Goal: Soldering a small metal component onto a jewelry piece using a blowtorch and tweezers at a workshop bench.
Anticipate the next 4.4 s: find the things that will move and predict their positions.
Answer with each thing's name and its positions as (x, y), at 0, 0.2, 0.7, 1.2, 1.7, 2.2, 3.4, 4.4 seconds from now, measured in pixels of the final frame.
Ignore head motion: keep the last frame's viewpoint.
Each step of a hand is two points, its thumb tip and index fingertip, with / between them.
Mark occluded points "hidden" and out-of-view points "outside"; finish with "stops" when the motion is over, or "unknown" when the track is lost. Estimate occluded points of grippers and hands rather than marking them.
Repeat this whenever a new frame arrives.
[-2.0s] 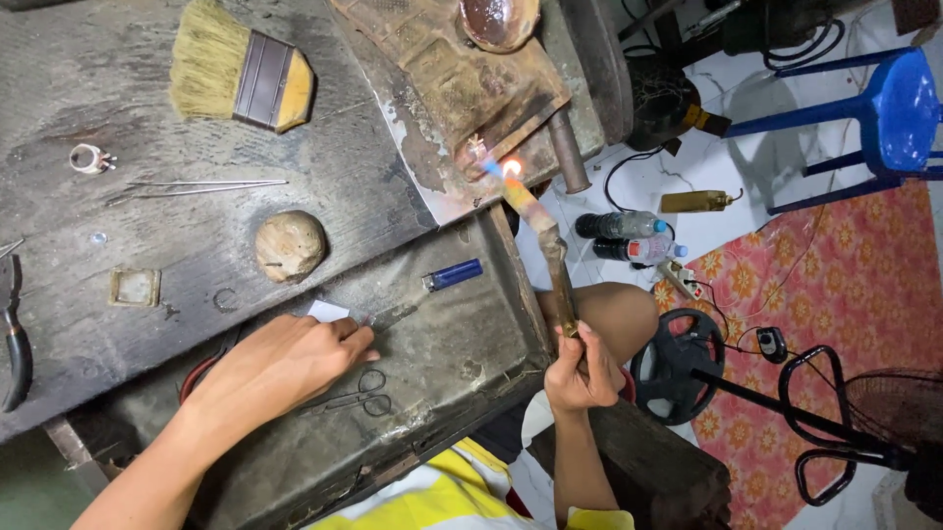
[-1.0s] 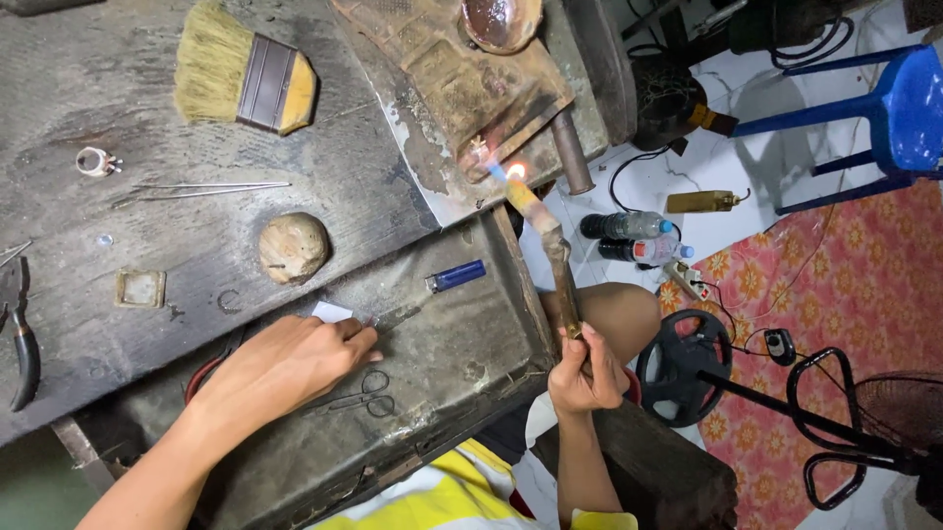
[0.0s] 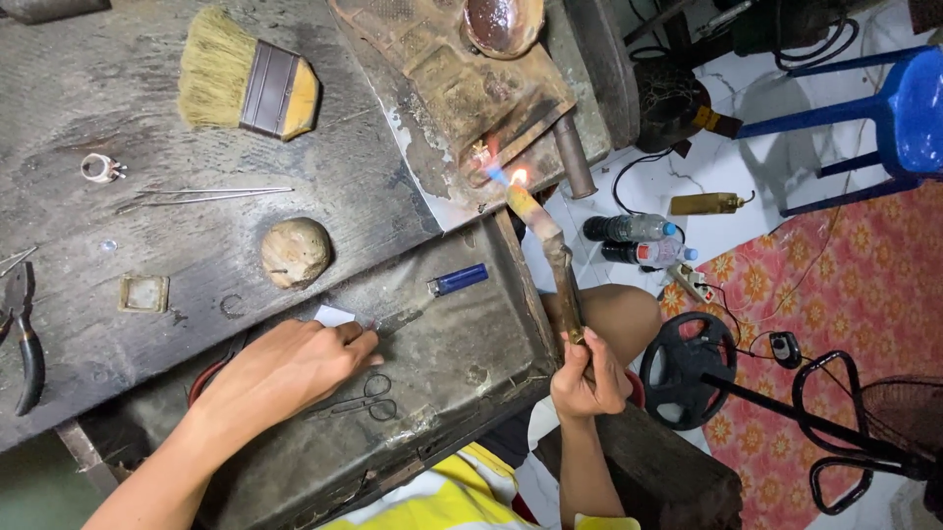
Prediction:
brass blowtorch: (564, 284) (564, 286) (565, 285) (563, 286) (561, 287) (564, 289) (630, 243) (622, 248)
left hand: (362, 359)/(359, 354) (375, 358)/(345, 360) (367, 358)/(345, 361) (376, 361)/(346, 361) (361, 358)/(353, 357) (354, 357)/(353, 355) (369, 384)/(336, 384) (357, 367)/(327, 371)
right hand: (582, 346)/(589, 331) (580, 347)/(589, 334) (581, 346)/(589, 334) (579, 347)/(589, 336) (579, 348)/(588, 333) (581, 349)/(591, 335) (645, 303)/(638, 293) (634, 307)/(630, 294)

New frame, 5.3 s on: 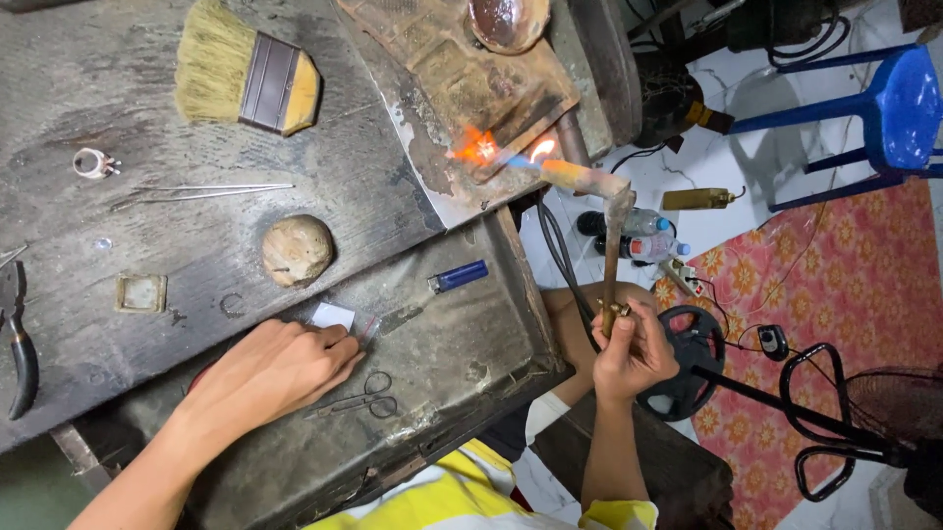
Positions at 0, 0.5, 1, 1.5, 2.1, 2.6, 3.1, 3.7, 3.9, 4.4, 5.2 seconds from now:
brass blowtorch: (611, 258) (595, 265) (583, 271) (594, 266) (598, 267) (604, 260) (613, 252) (617, 247) (616, 248) (616, 248) (605, 256)
right hand: (627, 316)/(629, 298) (611, 330)/(617, 314) (601, 336)/(608, 319) (611, 331)/(619, 317) (616, 329)/(623, 315) (624, 321)/(628, 307) (632, 313)/(634, 296) (631, 308)/(629, 292) (633, 308)/(631, 292) (634, 310)/(634, 289) (624, 317)/(628, 300)

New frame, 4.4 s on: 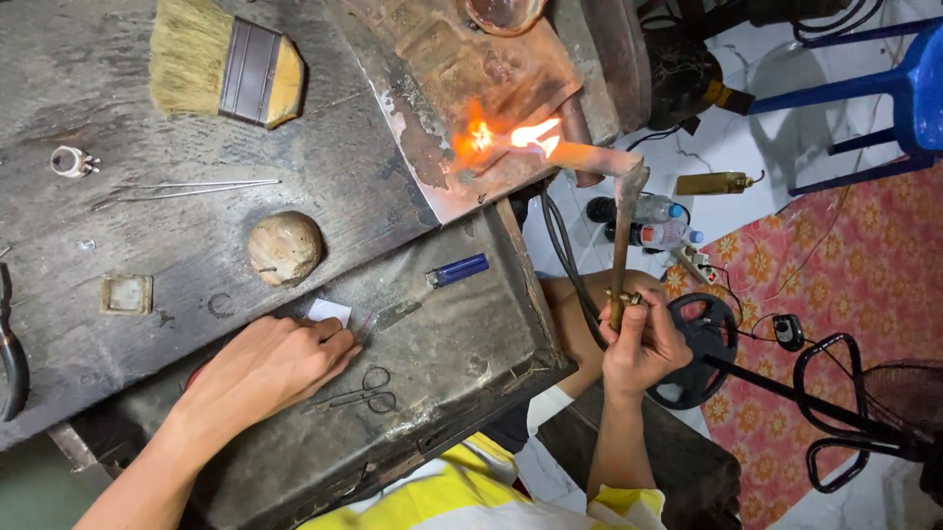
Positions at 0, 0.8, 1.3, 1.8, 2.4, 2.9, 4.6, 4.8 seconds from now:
brass blowtorch: (620, 241) (608, 250) (582, 264) (626, 263) (590, 258) (595, 262) hidden hidden
left hand: (351, 352)/(332, 357) (350, 354)/(333, 356) (350, 352)/(328, 357) (352, 352)/(328, 358) (349, 353)/(327, 357) (349, 353)/(329, 357) (345, 357)/(315, 362) (346, 361)/(313, 366)
right hand: (638, 307)/(638, 285) (627, 314)/(632, 297) (604, 328)/(615, 313) (631, 329)/(636, 313) (609, 322)/(617, 307) (612, 325)/(619, 308) unknown

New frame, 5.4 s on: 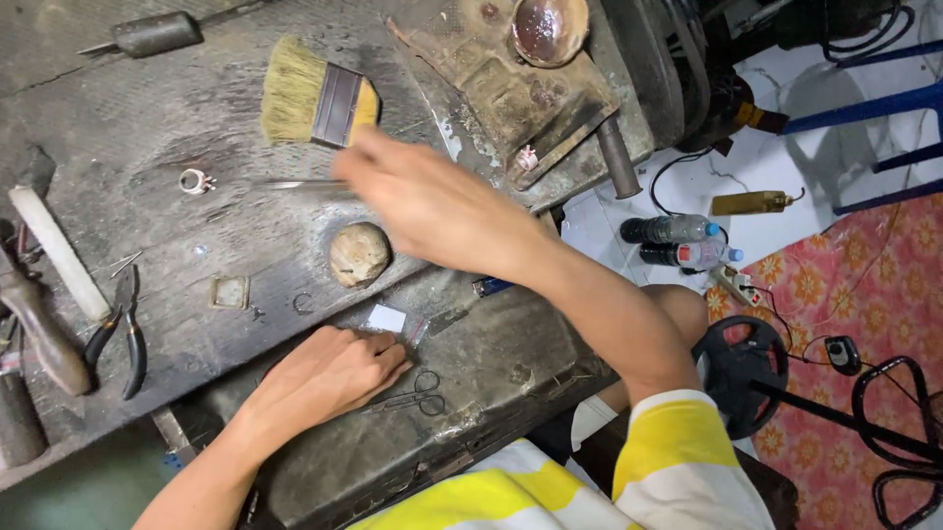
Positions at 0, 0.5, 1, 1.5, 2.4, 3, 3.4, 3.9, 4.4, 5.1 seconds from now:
long metal tweezers: (312, 184) (605, 169) (574, 181) (562, 191) (574, 179) (552, 179) (555, 181) (564, 166) (574, 145) (599, 166)
silver pronged ring: (528, 158) (528, 158) (518, 170) (516, 169) (527, 142) (516, 121) (520, 124) (527, 120) (538, 86) (571, 116)
right hand: (384, 201)/(348, 184) (608, 177)/(613, 173) (580, 188)/(584, 186) (569, 199)/(571, 196) (578, 182)/(579, 189) (554, 178)/(550, 187) (558, 178)/(557, 190) (568, 175)/(567, 190) (581, 145)/(573, 153) (602, 166)/(598, 174)

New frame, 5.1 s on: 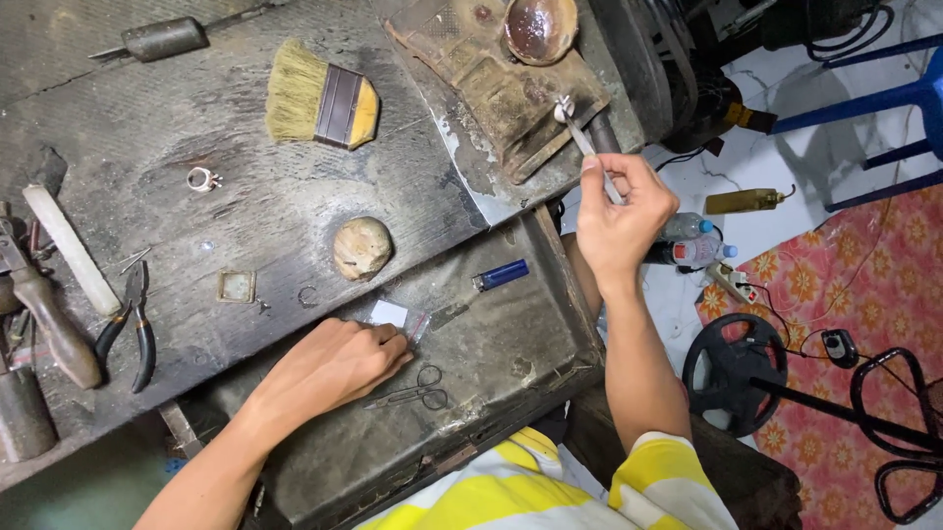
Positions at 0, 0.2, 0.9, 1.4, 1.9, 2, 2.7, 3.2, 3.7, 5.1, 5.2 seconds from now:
long metal tweezers: (592, 156) (589, 169) (585, 178) (436, 220) (419, 214) (421, 211) (425, 213) (424, 215) (426, 216) (417, 229) (414, 232)
left hand: (403, 357)/(387, 360) (403, 357)/(387, 360) (405, 356)/(387, 360) (405, 357)/(386, 361) (409, 357)/(391, 355) (408, 355)/(390, 354) (409, 357)/(394, 352) (410, 359)/(392, 360) (412, 361)/(394, 363) outside outside
right hand: (595, 156)/(592, 164) (590, 165)/(582, 170) (585, 187)/(586, 187) (446, 219)/(450, 214) (439, 213)/(445, 207) (439, 216)/(443, 207) (442, 223)/(444, 214) (444, 224)/(446, 213) (445, 234)/(447, 218) (459, 240)/(466, 214) (460, 246)/(467, 218)

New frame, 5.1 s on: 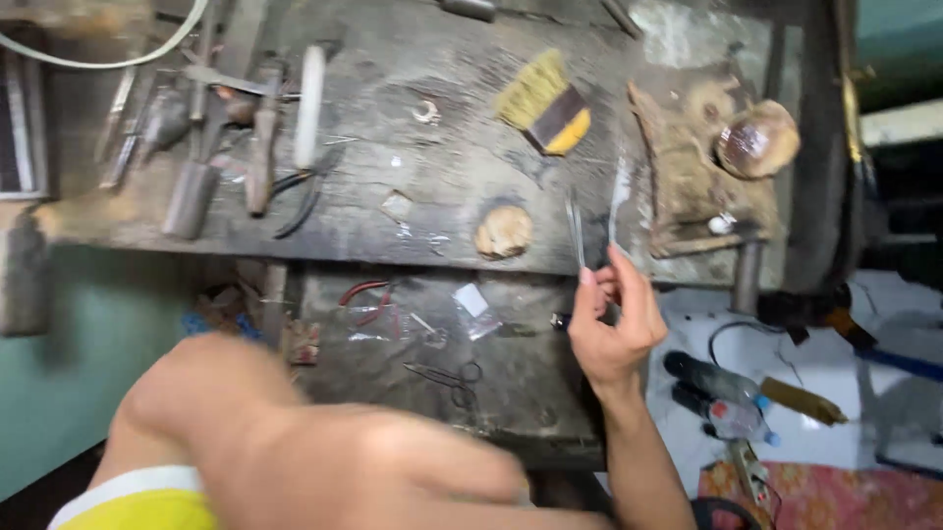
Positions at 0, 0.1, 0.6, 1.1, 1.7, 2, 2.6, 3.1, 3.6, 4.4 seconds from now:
silver pronged ring: (426, 112) (426, 112) (426, 112) (426, 112) (439, 129) (419, 120) (372, 109) (385, 119) stops
black-handled pliers: (306, 185) (306, 185) (309, 178) (552, 328) (541, 299) (565, 202) (521, 136) stops
small clear zip bag with red stripe: (374, 331) (374, 331) (374, 331) (374, 331) (374, 331) (374, 331) (374, 331) (374, 331) (359, 321) (436, 285)
left hand: (459, 496)/(542, 465) (381, 427)/(472, 393) (314, 207)/(298, 207) (503, 337)/(509, 333) (443, 133)/(449, 118) (425, 127)/(442, 106) (375, 113)/(376, 86) (393, 124)/(394, 97) (389, 128)/(388, 94) (388, 131)/(385, 99)
right hand: (592, 269)/(613, 251) (591, 274)/(613, 254) (575, 281)/(595, 263) (557, 325)/(525, 299) (538, 297)/(516, 265) (562, 230)/(560, 186) (466, 205)/(460, 189) (381, 337)/(372, 287) (367, 306)/(370, 293) (388, 304)/(406, 303)

